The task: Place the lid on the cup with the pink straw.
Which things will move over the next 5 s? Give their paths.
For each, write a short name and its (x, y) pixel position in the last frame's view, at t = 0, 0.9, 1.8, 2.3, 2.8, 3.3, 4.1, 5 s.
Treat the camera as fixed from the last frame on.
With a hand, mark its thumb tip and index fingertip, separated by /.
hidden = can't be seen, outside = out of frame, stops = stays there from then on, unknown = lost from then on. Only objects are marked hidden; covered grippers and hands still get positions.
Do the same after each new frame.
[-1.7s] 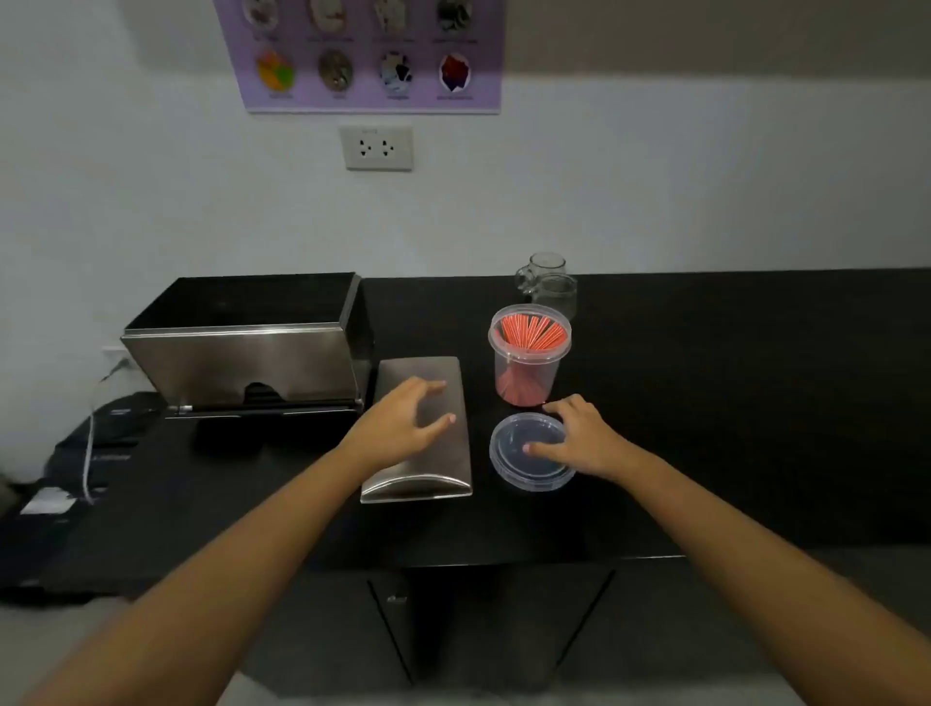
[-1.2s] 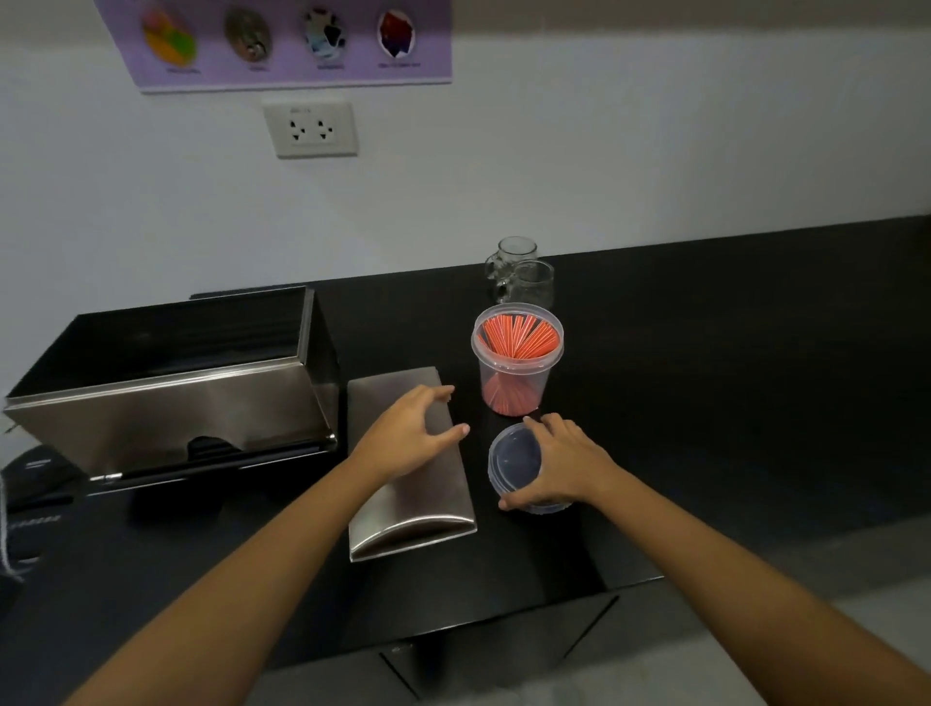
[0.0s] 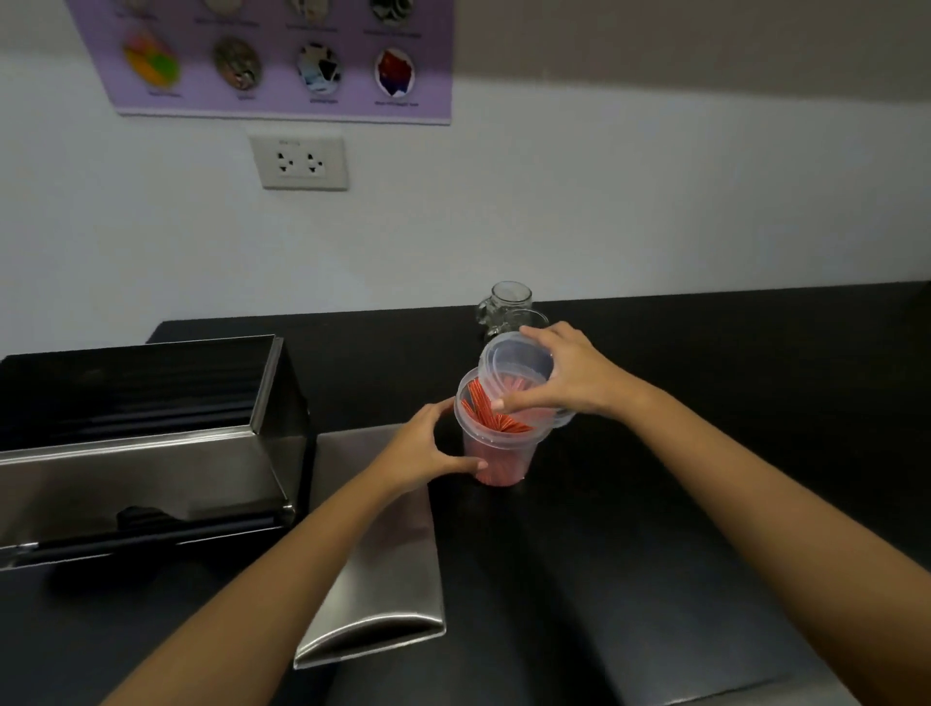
clear round plastic lid: (524, 380) (506, 395) stops
left hand: (488, 464)/(459, 394) (497, 471)/(477, 411) (498, 470)/(477, 409) (497, 470)/(476, 410) (498, 471)/(476, 411) (497, 472)/(475, 414) (498, 475)/(479, 421) (375, 533)/(370, 513)
right hand: (494, 409)/(514, 326) (484, 429)/(474, 344) (471, 435)/(470, 357) (494, 431)/(490, 355) (488, 432)/(497, 359) (511, 448)/(483, 354) (494, 446)/(487, 354) (479, 419)/(481, 337)

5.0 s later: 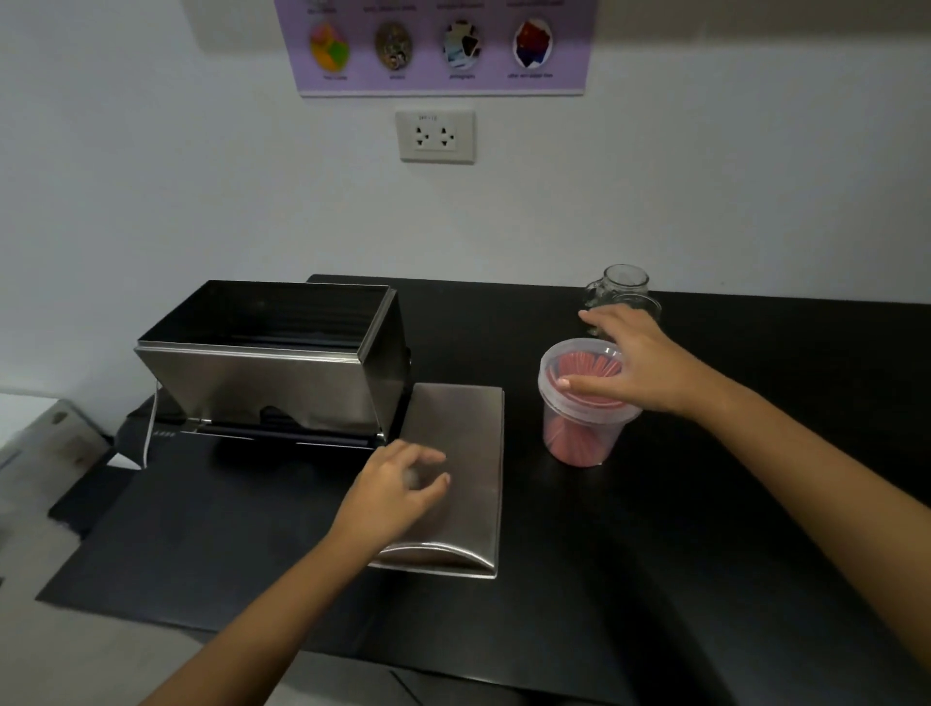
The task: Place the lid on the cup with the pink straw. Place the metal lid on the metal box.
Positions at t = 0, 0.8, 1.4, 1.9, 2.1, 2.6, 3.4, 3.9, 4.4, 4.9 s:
curved rectangular metal lid: (445, 475) (445, 475) (448, 476) (447, 482) (449, 475) (452, 489) (372, 395) (294, 311) (231, 313) (241, 311)
left hand: (446, 473)/(444, 456) (409, 483)/(382, 454) (439, 493)/(401, 467) (442, 508)/(406, 472) (440, 511)/(405, 471) (437, 529)/(400, 479) (370, 443)/(332, 383) (221, 300)/(250, 303) (154, 197)/(169, 217) (178, 222)/(172, 235)
right hand: (556, 384)/(574, 308) (471, 473)/(518, 452) (469, 482)/(503, 472) (471, 496)/(510, 477) (474, 496)/(512, 471) (480, 520)/(513, 486) (419, 401)/(436, 353) (334, 295)/(348, 265) (258, 289)/(272, 270) (274, 261)/(284, 250)

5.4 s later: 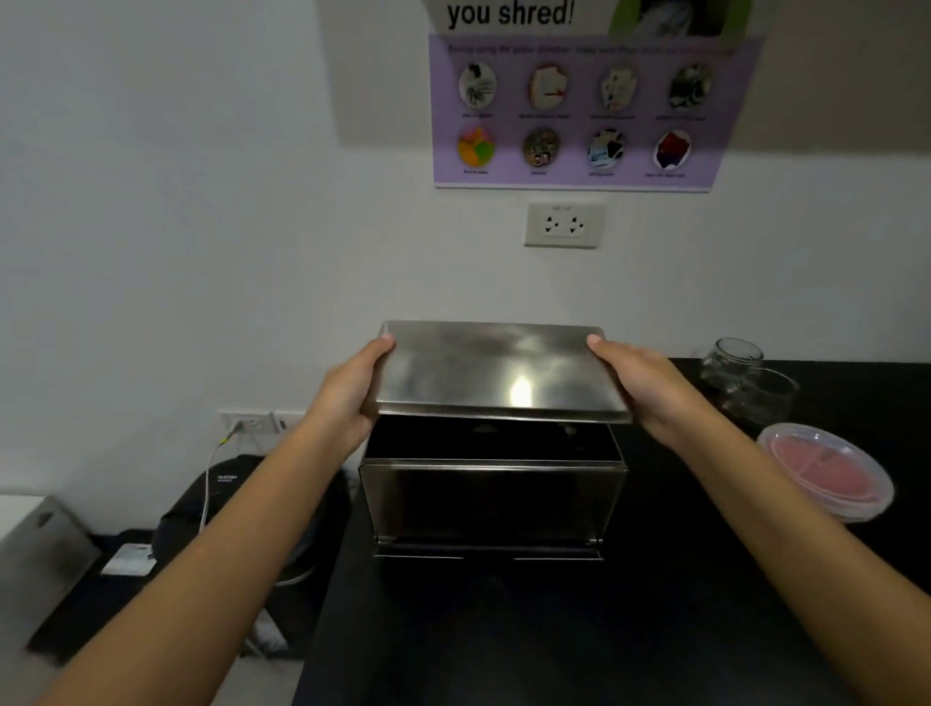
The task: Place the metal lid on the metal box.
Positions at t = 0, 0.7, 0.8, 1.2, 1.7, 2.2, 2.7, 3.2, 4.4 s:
curved rectangular metal lid: (500, 370) (487, 399) (488, 404) (490, 412) (490, 414) stops
left hand: (397, 338)/(408, 348) (381, 373)/(390, 399) (384, 378)/(392, 403) (392, 378)/(399, 399) (391, 384)/(396, 399) (389, 391)/(389, 395) (395, 431)/(395, 412) (398, 433)/(386, 414) (401, 375)/(408, 394)
right hand: (583, 339)/(570, 353) (564, 362)/(575, 364) (565, 366)/(587, 365) (572, 377)/(589, 377) (570, 379)/(591, 375) (582, 387)/(591, 386) (606, 428)/(597, 418) (608, 430)/(601, 419) (580, 376)/(576, 377)

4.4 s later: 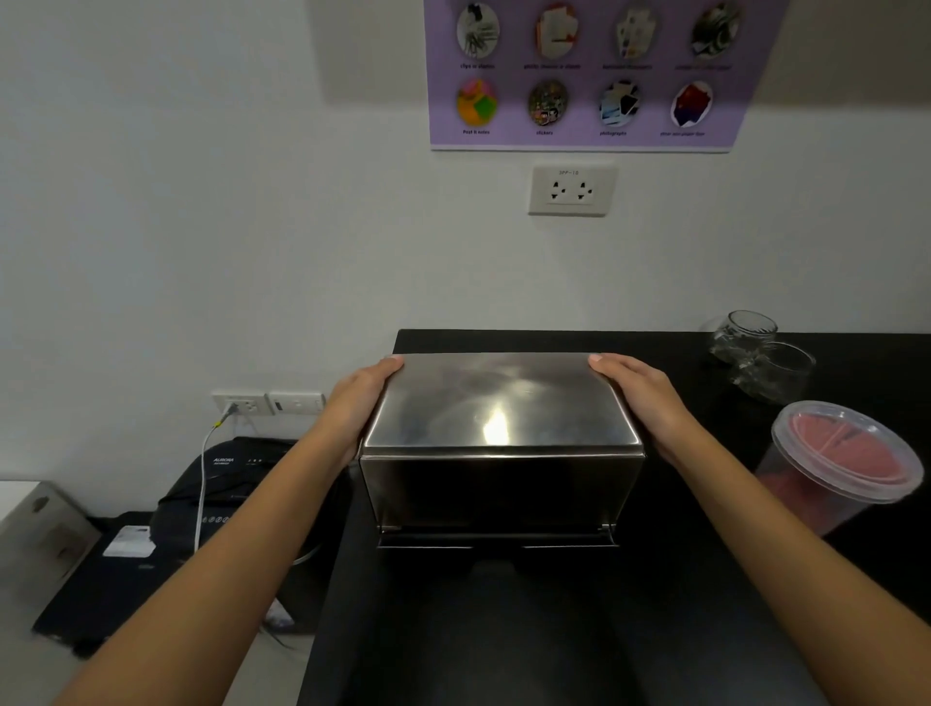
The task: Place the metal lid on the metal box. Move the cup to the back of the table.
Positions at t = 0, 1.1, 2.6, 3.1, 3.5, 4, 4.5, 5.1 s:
clear round plastic lid: (847, 450) (847, 450) (847, 450) (819, 442) (758, 419) (719, 372) (693, 340) (686, 324)
clear plastic cup of pink straws: (823, 480) (823, 480) (823, 480) (811, 473) (755, 449) (719, 401) (692, 368) (684, 351)
left hand: (401, 357)/(409, 376) (398, 347)/(397, 328) (791, 490)/(755, 451) (830, 503)/(775, 427) (762, 472)/(714, 410) (727, 420)/(682, 378) (701, 383)/(655, 356) (693, 364)/(653, 343)
right hand: (593, 355)/(587, 356) (617, 394)/(618, 383) (922, 500)/(898, 455) (833, 517)/(825, 463) (775, 485)/(770, 433) (738, 432)/(728, 393) (708, 397)/(706, 368) (694, 377)/(692, 354)

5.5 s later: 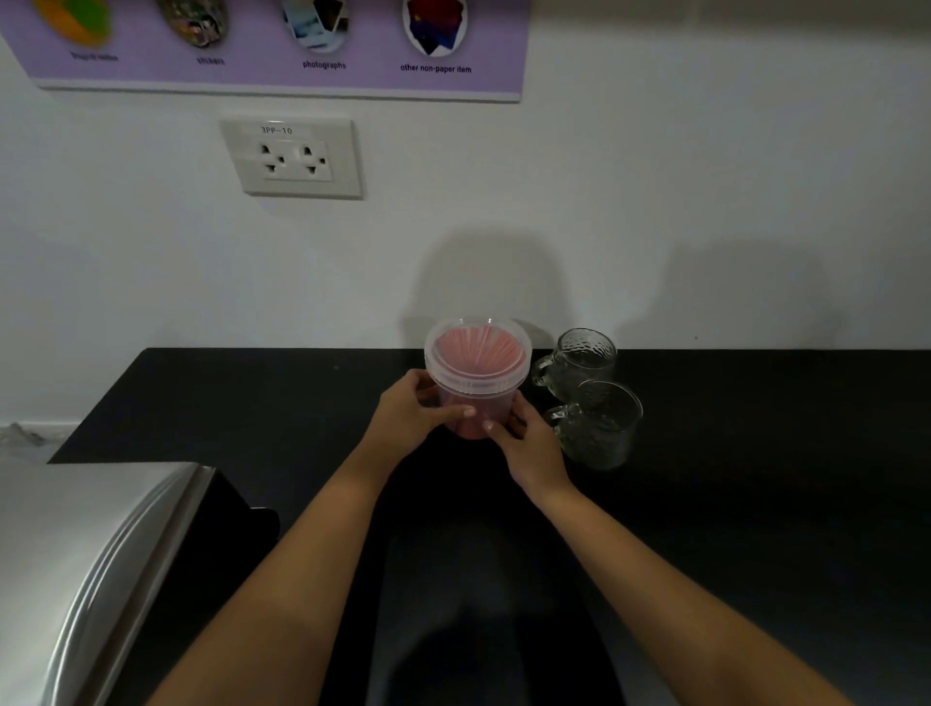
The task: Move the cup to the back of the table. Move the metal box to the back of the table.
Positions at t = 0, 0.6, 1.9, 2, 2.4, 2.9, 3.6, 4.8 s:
curved rectangular metal lid: (65, 578) (65, 578) (65, 578) (65, 578) (65, 578) (65, 578) (36, 533) (159, 442)
stainless steel dispenser box: (116, 629) (116, 629) (116, 629) (116, 629) (116, 629) (116, 629) (102, 604) (201, 518)
left hand: (471, 411)/(442, 373) (476, 404)/(444, 369) (474, 632)/(478, 614) (461, 673)/(468, 644) outside outside outside outside/(52, 528)
right hand: (484, 425)/(495, 391) (482, 414)/(503, 386) (514, 526)/(517, 496) (502, 542)/(506, 508) (393, 672)/(411, 624) outside/(217, 657) outside/(192, 587) (170, 614)/(254, 511)

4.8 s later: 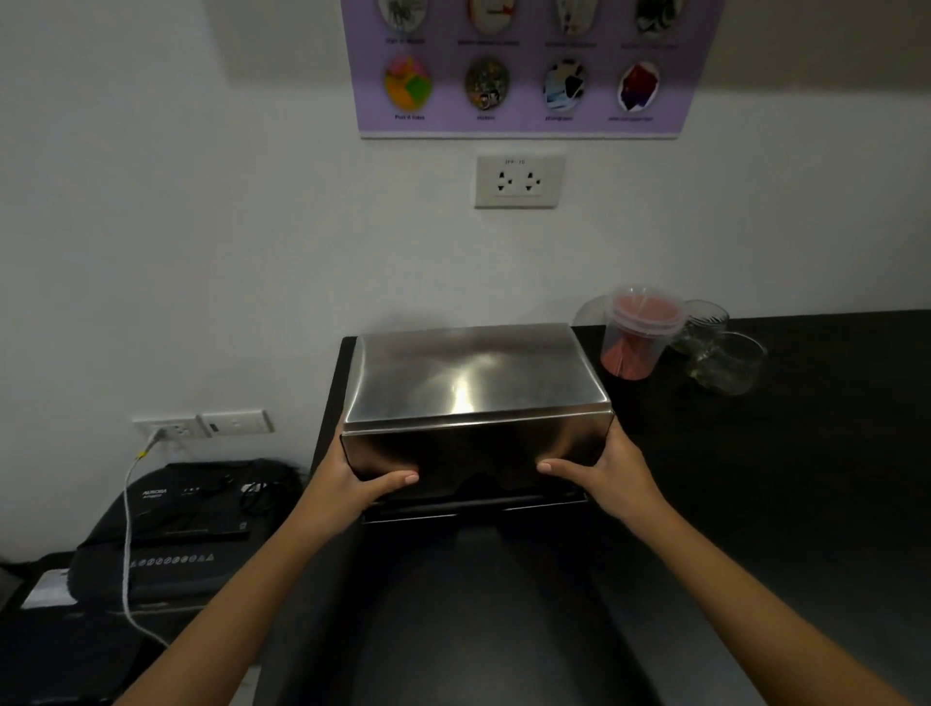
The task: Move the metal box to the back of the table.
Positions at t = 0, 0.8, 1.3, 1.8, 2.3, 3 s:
curved rectangular metal lid: (471, 374) (483, 310) (486, 294) (486, 284) stops
stainless steel dispenser box: (476, 438) (485, 364) (487, 345) (487, 334) (487, 327) (487, 325)
left hand: (415, 478)/(379, 448) (438, 393)/(403, 369) (439, 373)/(407, 349) (442, 362)/(409, 337) (444, 354)/(411, 335) (447, 349)/(410, 329)
right hand: (539, 468)/(567, 406) (536, 388)/(562, 346) (535, 367)/(562, 322) (536, 356)/(561, 317) (536, 347)/(562, 310) (537, 346)/(559, 308)

